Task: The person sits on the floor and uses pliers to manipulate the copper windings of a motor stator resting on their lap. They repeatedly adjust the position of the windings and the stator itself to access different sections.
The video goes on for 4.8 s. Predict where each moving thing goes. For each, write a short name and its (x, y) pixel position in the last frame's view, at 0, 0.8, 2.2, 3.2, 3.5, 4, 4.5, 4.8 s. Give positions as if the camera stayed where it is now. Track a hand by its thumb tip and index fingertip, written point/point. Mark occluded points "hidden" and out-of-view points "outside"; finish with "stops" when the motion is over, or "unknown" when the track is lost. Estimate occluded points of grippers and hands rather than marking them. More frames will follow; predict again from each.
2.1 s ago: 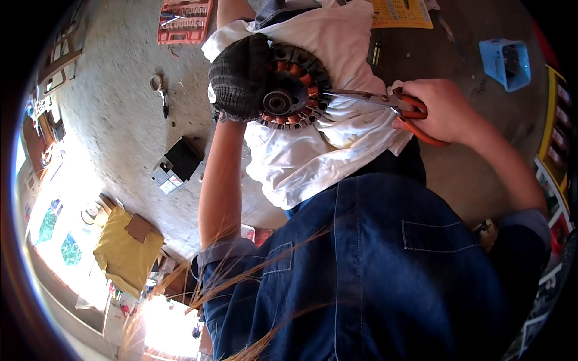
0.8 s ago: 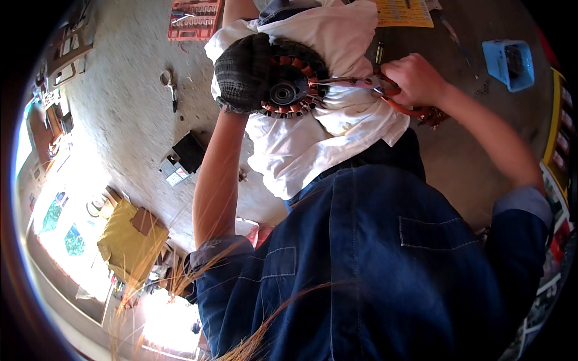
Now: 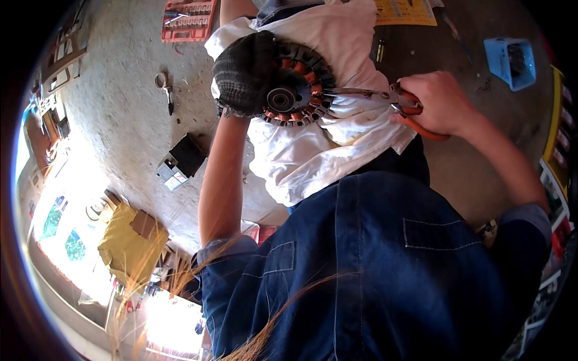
orange-handled long-nose pliers: (392, 97) (391, 100) (397, 101) (390, 120) (398, 109) (377, 95) (397, 102) (394, 101)
right hand: (392, 119)/(413, 100) (389, 122)/(415, 105) (404, 125)/(418, 104) (387, 147)/(424, 135) (400, 118)/(414, 104) (389, 101)/(390, 82) (401, 128)/(410, 97) (397, 127)/(417, 103)

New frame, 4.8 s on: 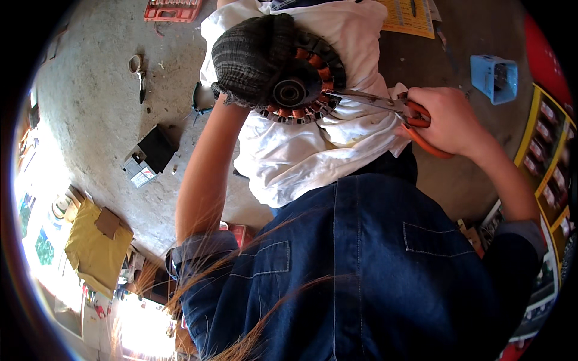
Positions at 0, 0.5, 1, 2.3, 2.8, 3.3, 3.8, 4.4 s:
motor stator with copper windings: (295, 79) (297, 79) (300, 80) (298, 78) (300, 78) (300, 78) (299, 77) (293, 66)
orange-handled long-nose pliers: (397, 106) (399, 112) (392, 102) (396, 108) (396, 104) (390, 101) (384, 95) (387, 95)
left hand: (295, 20)/(282, 24) (295, 24)/(283, 22) (296, 28)/(289, 25) (292, 22)/(284, 31) (294, 23)/(285, 31) (296, 34)/(287, 22) (300, 26)/(290, 34) (289, 22)/(285, 17)
right hand: (398, 132)/(418, 112) (397, 138)/(420, 118) (391, 114)/(411, 103) (391, 131)/(418, 115) (391, 123)/(418, 111) (386, 116)/(412, 105) (378, 111)/(394, 93) (382, 116)/(409, 102)

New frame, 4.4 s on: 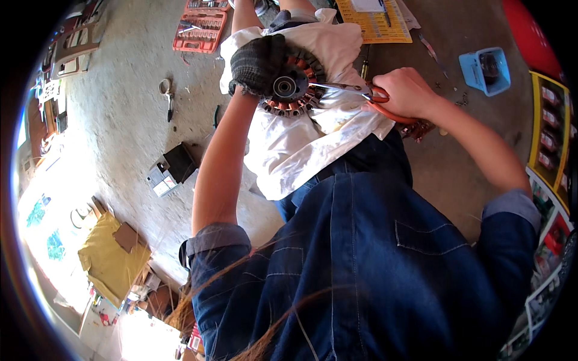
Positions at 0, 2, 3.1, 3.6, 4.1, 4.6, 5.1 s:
left hand: (281, 45)/(279, 42) (284, 45)/(278, 47) (284, 53)/(281, 45) (283, 58)/(281, 42) (286, 45)/(283, 54) (283, 60)/(281, 51) (283, 63)/(280, 43)
right hand: (365, 109)/(389, 94) (371, 116)/(390, 98) (373, 113)/(396, 98) (369, 113)/(391, 97) (366, 109)/(377, 90) (359, 101)/(365, 84) (371, 115)/(391, 99)

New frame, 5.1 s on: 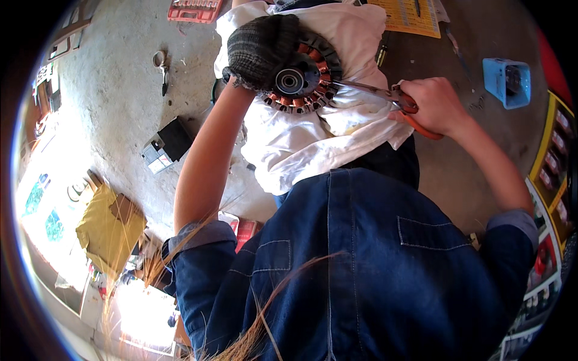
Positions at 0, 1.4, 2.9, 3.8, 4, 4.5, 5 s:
motor stator with copper windings: (296, 72) (298, 74) (298, 75) (289, 71) (288, 69) (280, 79) (286, 71)
orange-handled long-nose pliers: (391, 95) (383, 95) (380, 95) (403, 83) (408, 81) (399, 80) (382, 101)
left hand: (293, 44)/(292, 19) (300, 32)/(301, 36) (293, 26)/(289, 37) (217, 29)/(235, 23) (213, 58)/(223, 49) (278, 112)/(264, 101) (299, 67)/(270, 65)
right hand: (388, 116)/(412, 101) (377, 111)/(400, 96) (371, 115)/(393, 95) (389, 95)/(399, 90) (397, 93)/(399, 91) (393, 99)/(390, 103) (374, 115)/(374, 121)

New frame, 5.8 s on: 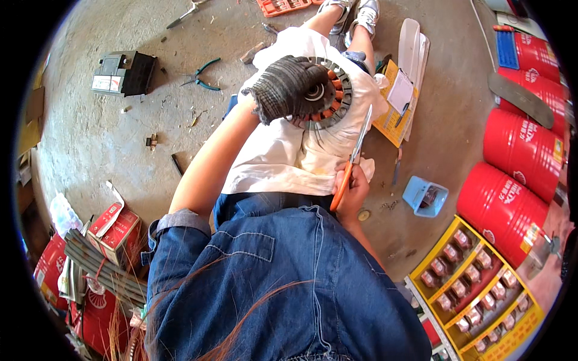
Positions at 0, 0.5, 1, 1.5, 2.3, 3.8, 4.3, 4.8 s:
orange-handled long-nose pliers: (353, 160) (348, 178) (348, 177) (347, 176) (346, 175) (357, 171) stops
left hand: (322, 99)/(322, 84) (293, 102)/(288, 71) (288, 112)/(287, 92) (308, 132)/(309, 129) (304, 124)/(315, 127) (329, 101)/(344, 72) (333, 101)/(346, 72) (333, 100)/(346, 71)
right hand: (337, 170)/(336, 172) (338, 197)/(347, 193) (339, 190)/(347, 194) (339, 186)/(342, 193) (336, 187)/(341, 189) (346, 181)/(359, 186) (347, 171)/(357, 172) (342, 190)/(353, 186)

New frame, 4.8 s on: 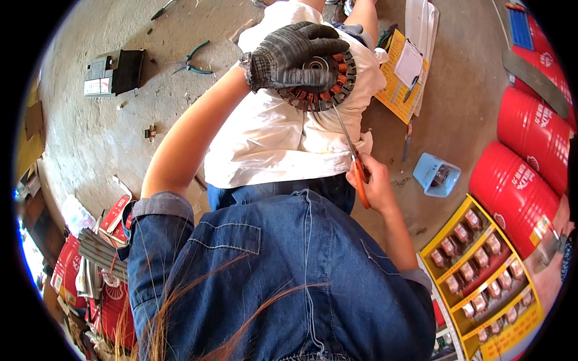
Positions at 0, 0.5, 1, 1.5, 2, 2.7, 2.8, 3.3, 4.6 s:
orange-handled long-nose pliers: (355, 155) (355, 157) (354, 154) (354, 154) (354, 156) (355, 155) (363, 153) (360, 146) (367, 130)
left hand: (327, 77)/(341, 43) (321, 55)/(338, 44) (325, 55)/(339, 42) (327, 58)/(340, 43) (327, 84)/(347, 45) (327, 81)/(342, 38) (329, 80)/(335, 33) (320, 89)/(327, 36) (326, 85)/(328, 34)
right hand: (343, 174)/(355, 169) (346, 172)/(354, 174) (346, 170)/(350, 173) (348, 166)/(351, 175) (341, 166)/(353, 171) (346, 164)/(355, 168) (354, 164)/(366, 169) (357, 153)/(369, 152) (361, 140)/(373, 140)

